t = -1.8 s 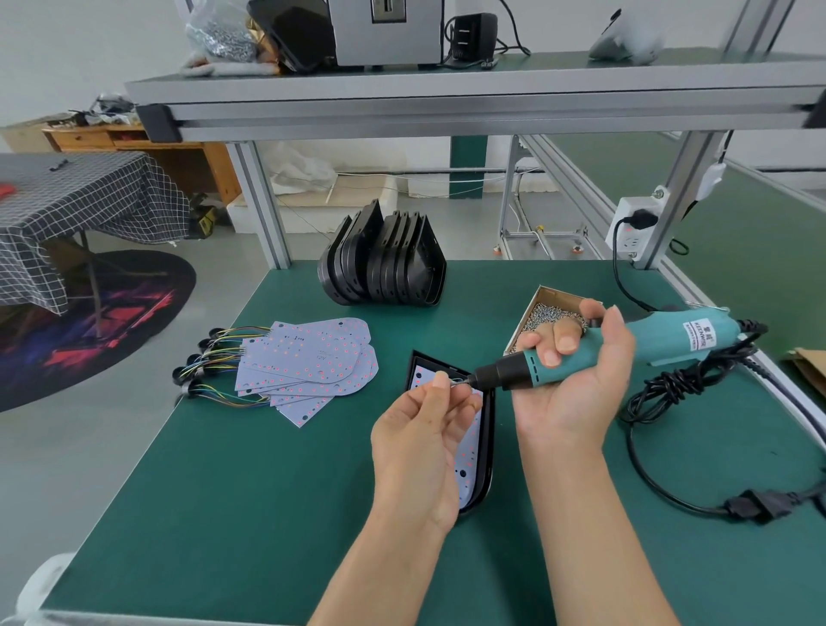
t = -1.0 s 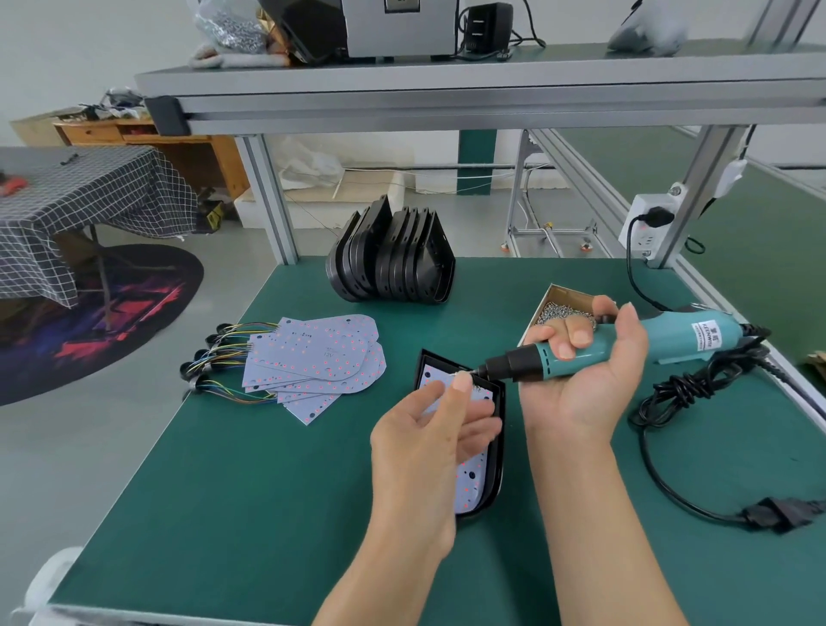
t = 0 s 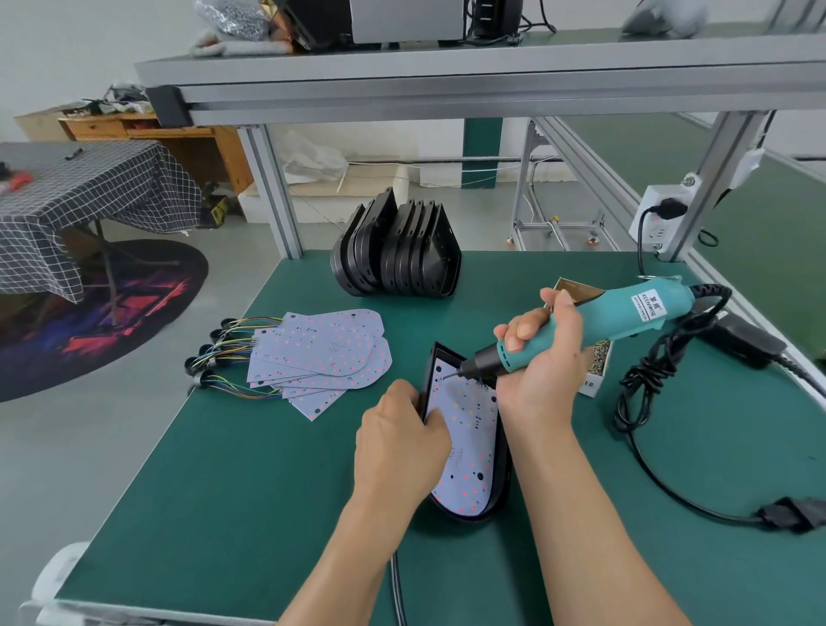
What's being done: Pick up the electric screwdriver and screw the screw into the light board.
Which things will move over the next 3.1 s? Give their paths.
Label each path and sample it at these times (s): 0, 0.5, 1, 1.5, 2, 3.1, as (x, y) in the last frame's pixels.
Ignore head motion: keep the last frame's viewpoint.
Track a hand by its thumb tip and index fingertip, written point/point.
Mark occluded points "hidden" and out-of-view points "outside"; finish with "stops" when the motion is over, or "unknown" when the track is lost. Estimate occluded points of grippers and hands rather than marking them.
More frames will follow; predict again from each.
teal electric screwdriver: (583, 327) (583, 322) (579, 309) (574, 314) (586, 313) (696, 393)
light board assembled in black housing: (467, 434) (471, 433) (472, 433) (471, 434) (474, 434) (509, 457)
left hand: (430, 406)/(422, 412) (434, 403)/(425, 405) (434, 402)/(424, 408) (433, 407)/(426, 412) (436, 408)/(432, 412) (547, 335)/(558, 331)
right hand: (554, 298)/(541, 299) (553, 297)/(540, 298) (532, 281)/(534, 291) (526, 288)/(527, 299) (544, 287)/(531, 291) (681, 352)/(664, 357)

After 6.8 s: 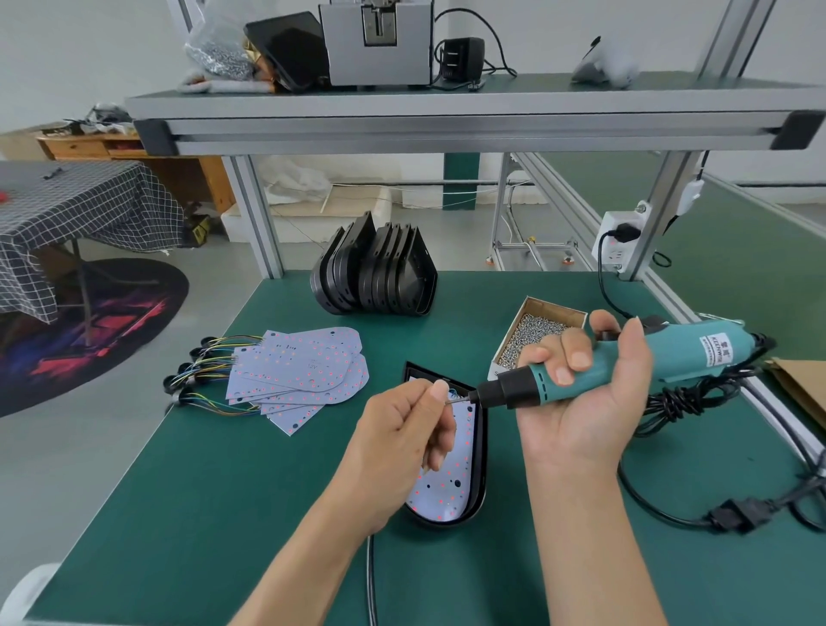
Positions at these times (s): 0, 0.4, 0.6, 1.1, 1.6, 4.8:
teal electric screwdriver: hidden (613, 378) (611, 388) (608, 414) (650, 426) hidden
small silver screw: (450, 401) (457, 410) hidden hidden hidden (455, 439)
left hand: (447, 386)/(445, 433) (441, 401)/(440, 432) (448, 411)/(454, 439) (362, 434)/(363, 479) (457, 471)/(462, 479) (445, 436)/(449, 440)

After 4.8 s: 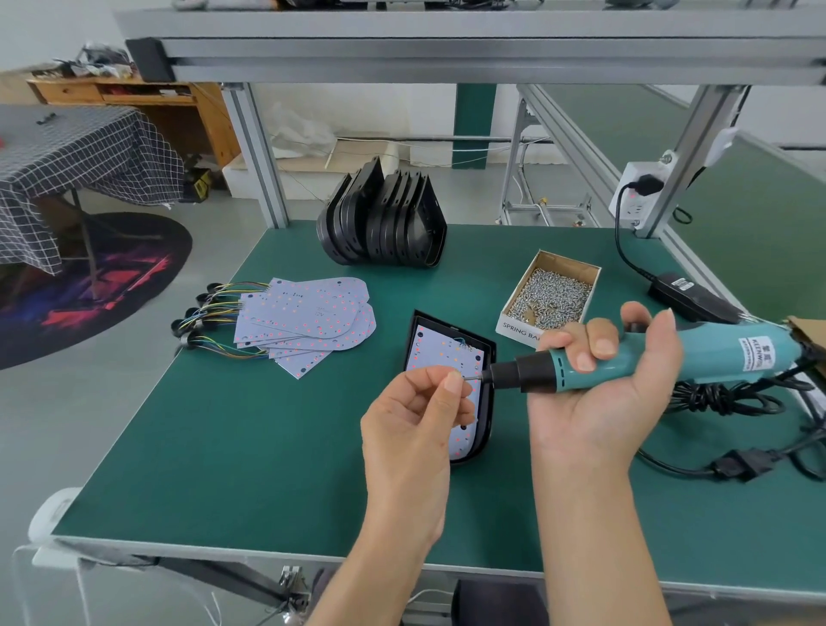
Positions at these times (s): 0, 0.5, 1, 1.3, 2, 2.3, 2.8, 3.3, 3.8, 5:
teal electric screwdriver: hidden hidden (619, 379) (594, 378) (586, 377) (591, 376) (593, 375) (582, 372) (591, 364) (534, 384)
light board assembled in black housing: (448, 367) (448, 367) (448, 367) (443, 389) (446, 383) (448, 382) (450, 384) (446, 383) (445, 384) (438, 379)
small silver screw: (465, 378) (461, 383) (461, 410) (448, 419) (446, 422) (446, 424) (446, 425) (442, 425) hidden hidden
left hand: (455, 375)/(459, 379) (476, 389)/(467, 373) (407, 421)/(376, 406) (434, 433)/(388, 383) (442, 439)/(411, 398) (447, 441)/(418, 397) (450, 444)/(420, 398) (446, 446)/(417, 398) (443, 445)/(414, 400) (401, 378)/(401, 384)

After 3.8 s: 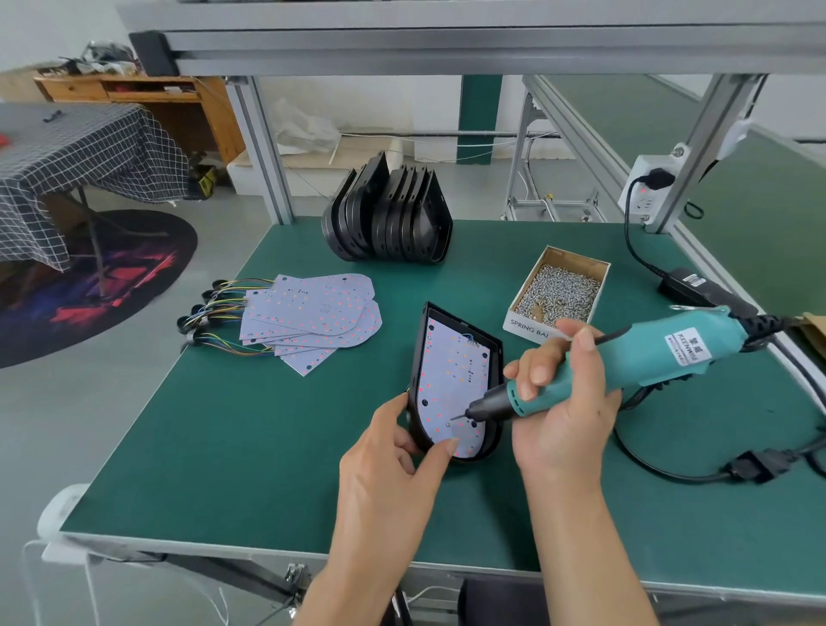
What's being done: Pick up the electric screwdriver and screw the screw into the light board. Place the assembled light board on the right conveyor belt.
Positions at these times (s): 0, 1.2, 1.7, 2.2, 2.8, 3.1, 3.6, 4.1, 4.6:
teal electric screwdriver: (609, 363) (531, 380) (533, 392) (539, 384) stops
light board assembled in black housing: (456, 382) (443, 376) (432, 286) (361, 209) (521, 326) (574, 316) (699, 252) outside outside
left hand: (451, 443)/(421, 398) (407, 376)/(408, 382) (387, 295)/(405, 268) (332, 242)/(349, 214) (492, 345)/(529, 325) (538, 337)/(565, 309) (648, 286)/(664, 251) outside outside
right hand: (572, 331)/(558, 331) (519, 392)/(552, 395) (510, 396)/(548, 358) (560, 509)/(560, 584) (562, 288)/(547, 292) (606, 281)/(581, 270) outside/(717, 311) outside outside

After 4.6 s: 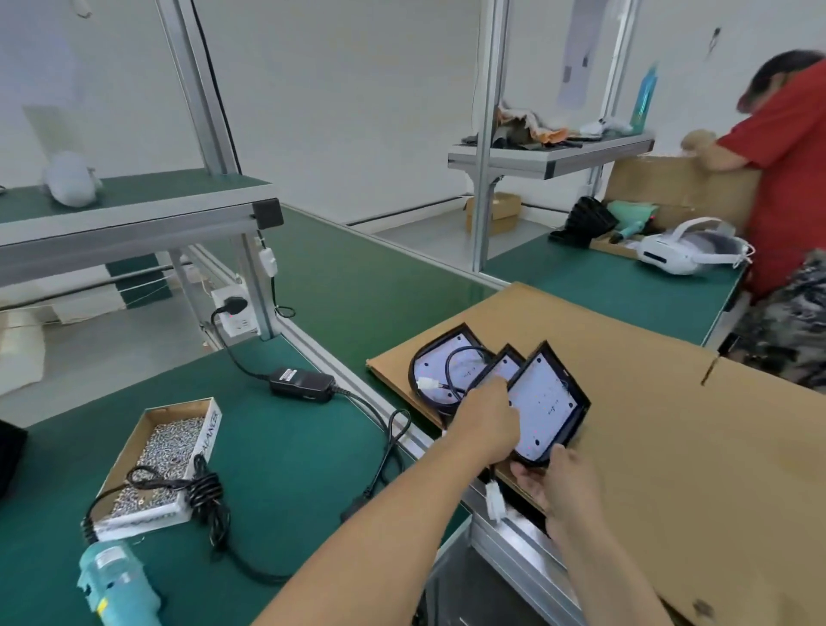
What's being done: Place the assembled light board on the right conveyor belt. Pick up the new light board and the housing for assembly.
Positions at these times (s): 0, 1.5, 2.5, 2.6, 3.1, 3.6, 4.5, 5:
left hand: (510, 406)/(501, 399) outside outside outside outside outside unknown
right hand: (553, 457)/(530, 452) outside outside outside outside outside unknown

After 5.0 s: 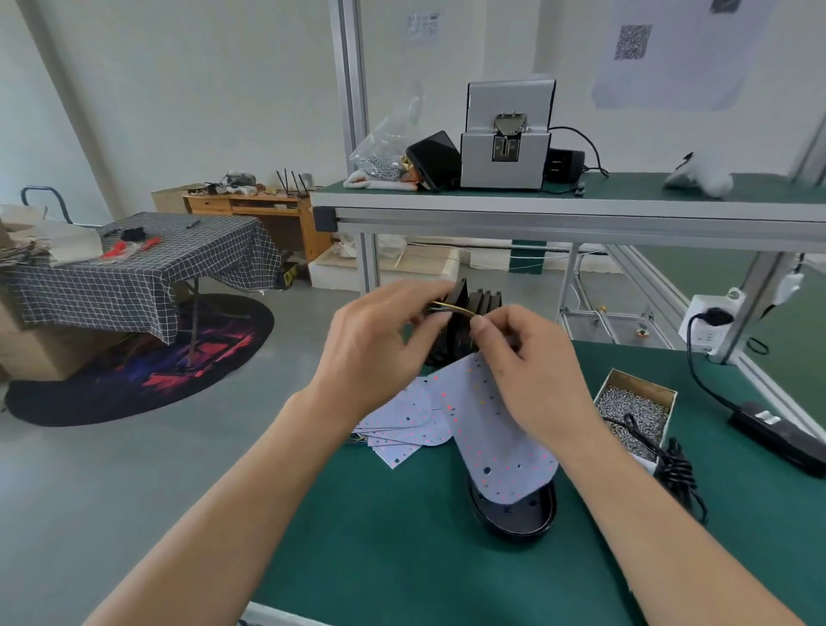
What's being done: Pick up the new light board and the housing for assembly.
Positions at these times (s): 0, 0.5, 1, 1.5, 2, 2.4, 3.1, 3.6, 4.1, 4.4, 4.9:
empty black housing: (514, 514) (514, 514) (514, 514) (514, 514) (506, 470) (500, 465) (506, 457) (511, 465) (524, 488) (526, 503) (511, 506)
white light board with cable: (490, 432) (578, 411) (642, 454) (581, 500) (572, 581) (564, 570) (564, 567) (566, 577) (569, 609) (570, 623) (559, 625)
left hand: (435, 308)/(443, 282) (365, 374)/(340, 354) (343, 290)/(356, 327) (490, 362)/(493, 382) (489, 378)/(484, 393) (500, 402)/(494, 394) (470, 386)/(474, 383) (488, 395)/(483, 393) (490, 359)/(487, 406) (493, 393)/(475, 387) (459, 384)/(462, 386)
right hand: (478, 319)/(478, 345) (595, 258)/(589, 288) (627, 313)/(617, 339) (553, 388)/(532, 407) (546, 475)/(560, 483) (547, 472)/(561, 479) (548, 463)/(559, 481) (549, 460)/(557, 484) (560, 477)/(584, 515) (561, 481)/(577, 517) (551, 489)/(571, 530)

